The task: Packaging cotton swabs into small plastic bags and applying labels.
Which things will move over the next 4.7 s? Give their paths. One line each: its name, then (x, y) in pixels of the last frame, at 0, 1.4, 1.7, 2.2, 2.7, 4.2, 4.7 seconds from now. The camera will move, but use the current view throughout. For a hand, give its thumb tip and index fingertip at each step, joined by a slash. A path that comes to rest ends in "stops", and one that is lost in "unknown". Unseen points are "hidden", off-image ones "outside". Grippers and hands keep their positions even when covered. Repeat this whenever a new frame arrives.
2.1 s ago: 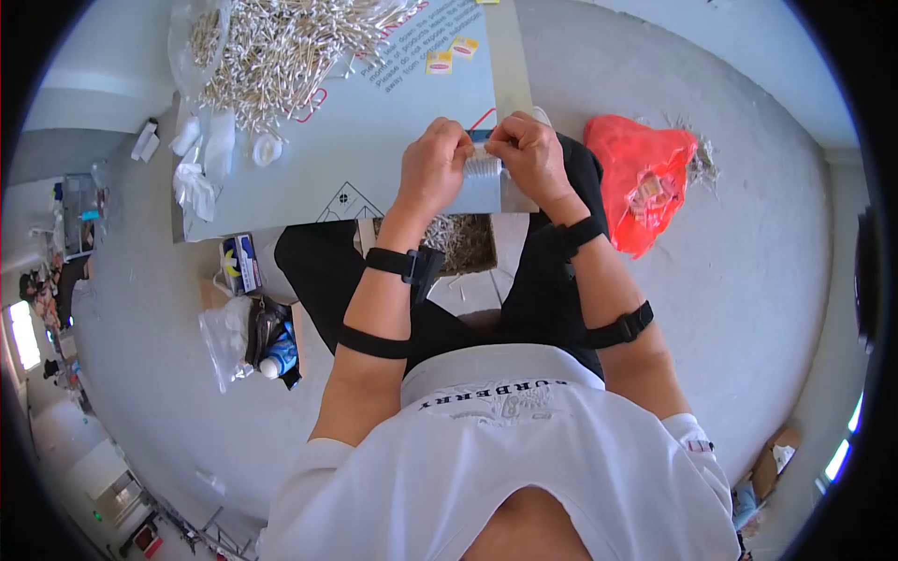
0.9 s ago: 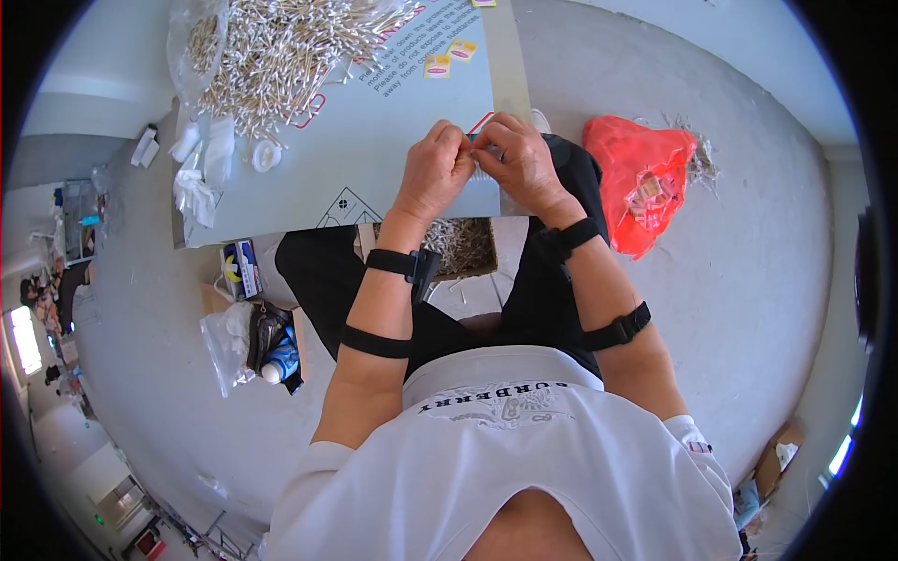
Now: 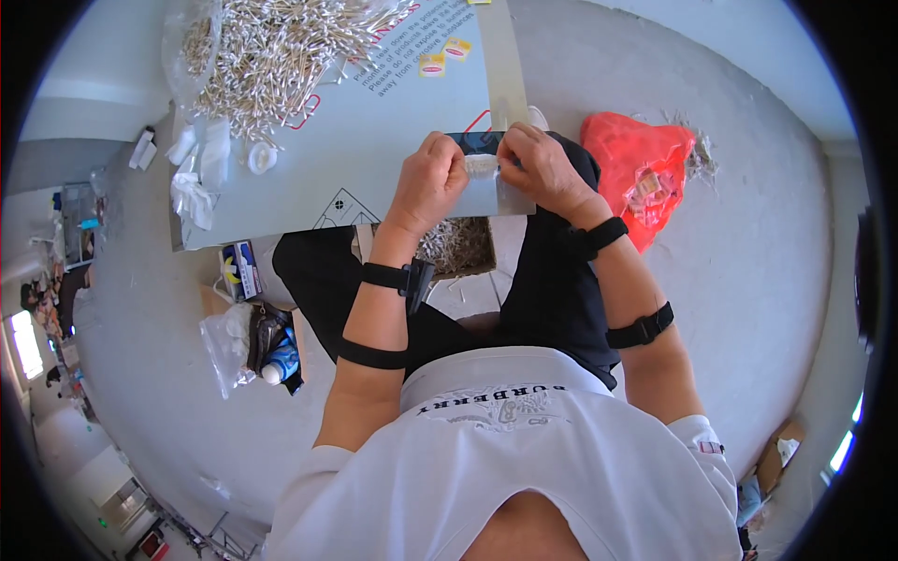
clear packet filled with cotton swabs: (481, 165) (485, 204) (474, 174) (473, 174) (468, 173) (514, 241) (504, 208)
left hand: (459, 159)/(454, 159) (484, 190)/(488, 176) (470, 161)/(470, 158) (470, 175)/(467, 171) (453, 166)/(446, 167) (560, 285)/(551, 256) (526, 257)/(513, 223)
right hand: (506, 161)/(512, 157) (519, 189)/(531, 186) (498, 166)/(507, 164) (484, 176)/(490, 168) (484, 169)/(495, 171) (508, 263)/(513, 230) (514, 258)/(518, 216)

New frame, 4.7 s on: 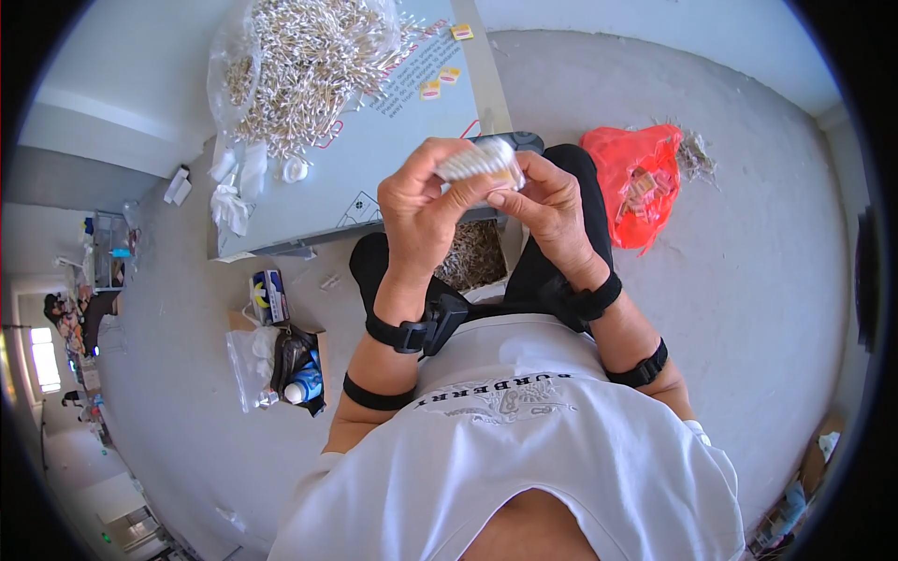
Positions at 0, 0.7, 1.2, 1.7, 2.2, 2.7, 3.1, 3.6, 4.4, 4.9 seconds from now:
clear packet filled with cotton swabs: (480, 165) (496, 182) (492, 190) (549, 156) (641, 179) hidden hidden hidden hidden hidden
small empty clear plastic bag: hidden hidden hidden hidden hidden hidden hidden (257, 183) (458, 176) (470, 171)
left hand: (490, 179)/(477, 156) (501, 206)/(501, 164) (487, 197)/(485, 174) (503, 170)/(497, 124) (480, 184)/(483, 168) (310, 178)/(309, 180) (305, 172)/(304, 171) (271, 206)/(262, 204) (438, 193)/(433, 190) (452, 186)/(457, 192)
right hand: (489, 196)/(489, 166) (503, 200)/(510, 171) (499, 201)/(504, 175) (564, 163)/(574, 153) (659, 195)/(658, 198) (612, 135)/(608, 130) (514, 144)/(511, 139) (512, 153)/(507, 150) (442, 204)/(435, 179) (468, 177)/(470, 184)

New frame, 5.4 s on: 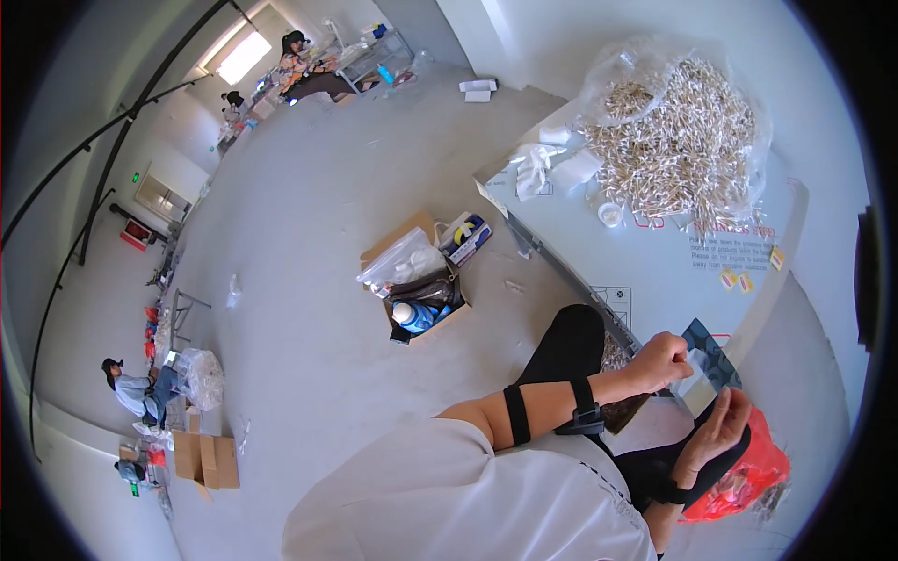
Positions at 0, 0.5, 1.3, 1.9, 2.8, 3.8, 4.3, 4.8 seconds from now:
small empty clear plastic bag: (693, 373) (706, 396) (768, 406) (749, 410) (743, 413) (739, 391) (730, 385) (737, 382)
left hand: (689, 373)/(677, 371) (696, 404)/(685, 402) (755, 384)/(756, 382) (733, 378)/(738, 380) (736, 383)/(739, 383) (734, 368)/(735, 365) (723, 364)/(724, 361) (682, 236)/(686, 214)
right hand: (725, 390)/(726, 387) (706, 400)/(701, 414) (743, 400)/(739, 400) (725, 401)/(722, 403) (727, 407)/(725, 408) (718, 382)/(713, 396) (701, 387)/(698, 400) (709, 384)/(703, 396)

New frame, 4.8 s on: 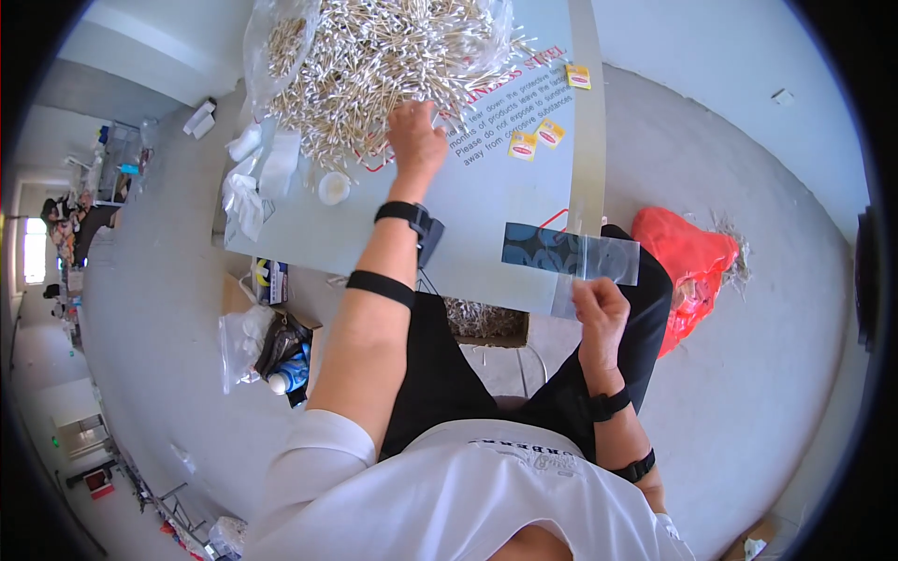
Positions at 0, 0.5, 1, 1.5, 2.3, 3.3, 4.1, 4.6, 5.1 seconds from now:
small bunch of wooden cotton swabs: hidden hidden (445, 92) (476, 152) (470, 177) (469, 185) (491, 223) stops
left hand: (442, 129)/(431, 105) (432, 123)/(408, 93) (443, 122)/(408, 91) (434, 140)/(428, 103) (449, 184)/(444, 161) (425, 204)/(423, 200) (471, 228)/(477, 197) (480, 234)/(481, 204) (466, 216)/(468, 185)
right hand: (575, 279)/(576, 295) (446, 102)/(463, 90) (450, 101)/(459, 101) (509, 186)/(509, 151) (515, 218)/(523, 209) (497, 210)/(506, 199) (523, 215)/(521, 202) (507, 188)/(511, 183) (516, 206)/(517, 205)

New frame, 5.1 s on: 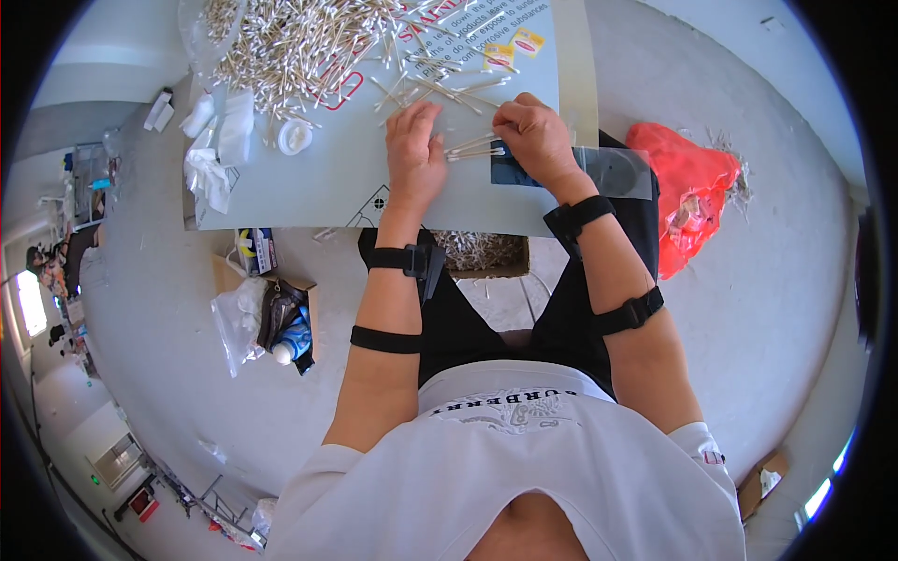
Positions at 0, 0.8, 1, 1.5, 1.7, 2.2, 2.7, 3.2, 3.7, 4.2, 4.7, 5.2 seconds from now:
small bunch of wooden cotton swabs: (473, 147) (482, 152) (479, 152) (479, 152) (479, 152) (479, 152) (479, 152) (490, 133) (482, 145) (483, 150) stops
left hand: (447, 139)/(444, 106) (456, 157)/(457, 130) (437, 128)/(437, 92) (440, 118)/(442, 89) (447, 125)/(450, 115) (443, 120)/(449, 109) (417, 100)/(419, 73) (468, 128)/(476, 107) (463, 154)/(450, 113) unknown
right hand: (502, 123)/(503, 121) (493, 118)/(502, 101) (480, 106)/(489, 81) (506, 112)/(505, 111) (513, 112)/(512, 110) (515, 111)/(516, 104) (472, 84)/(473, 86) (519, 112)/(515, 104) (527, 145)/(525, 134) (512, 156)/(508, 141) stops

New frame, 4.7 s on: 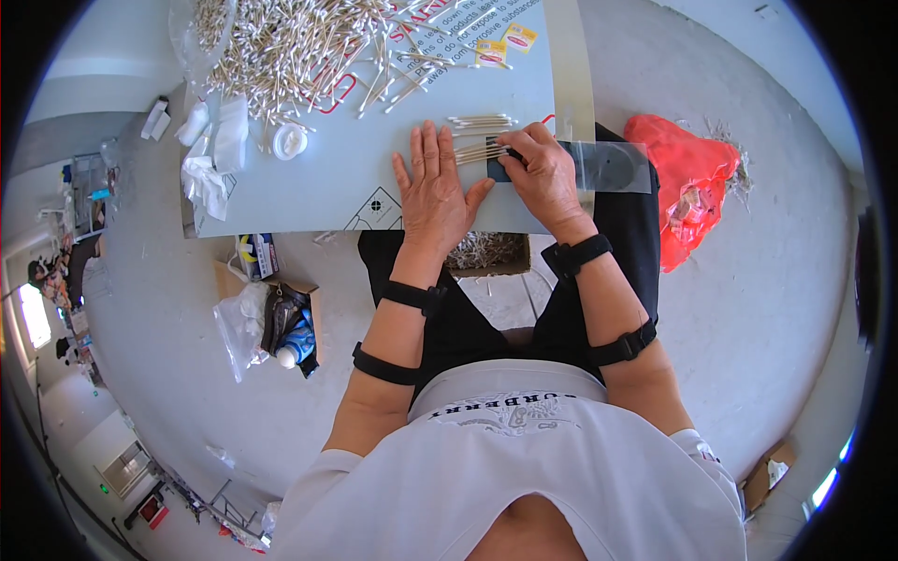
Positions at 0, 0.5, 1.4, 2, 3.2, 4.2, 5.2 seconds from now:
right hand: (505, 159)/(502, 146) (503, 160)/(501, 144) (515, 151)/(515, 139) (506, 158)/(505, 152) (511, 145)/(509, 131) (502, 135)/(499, 131) (524, 118)/(523, 99)

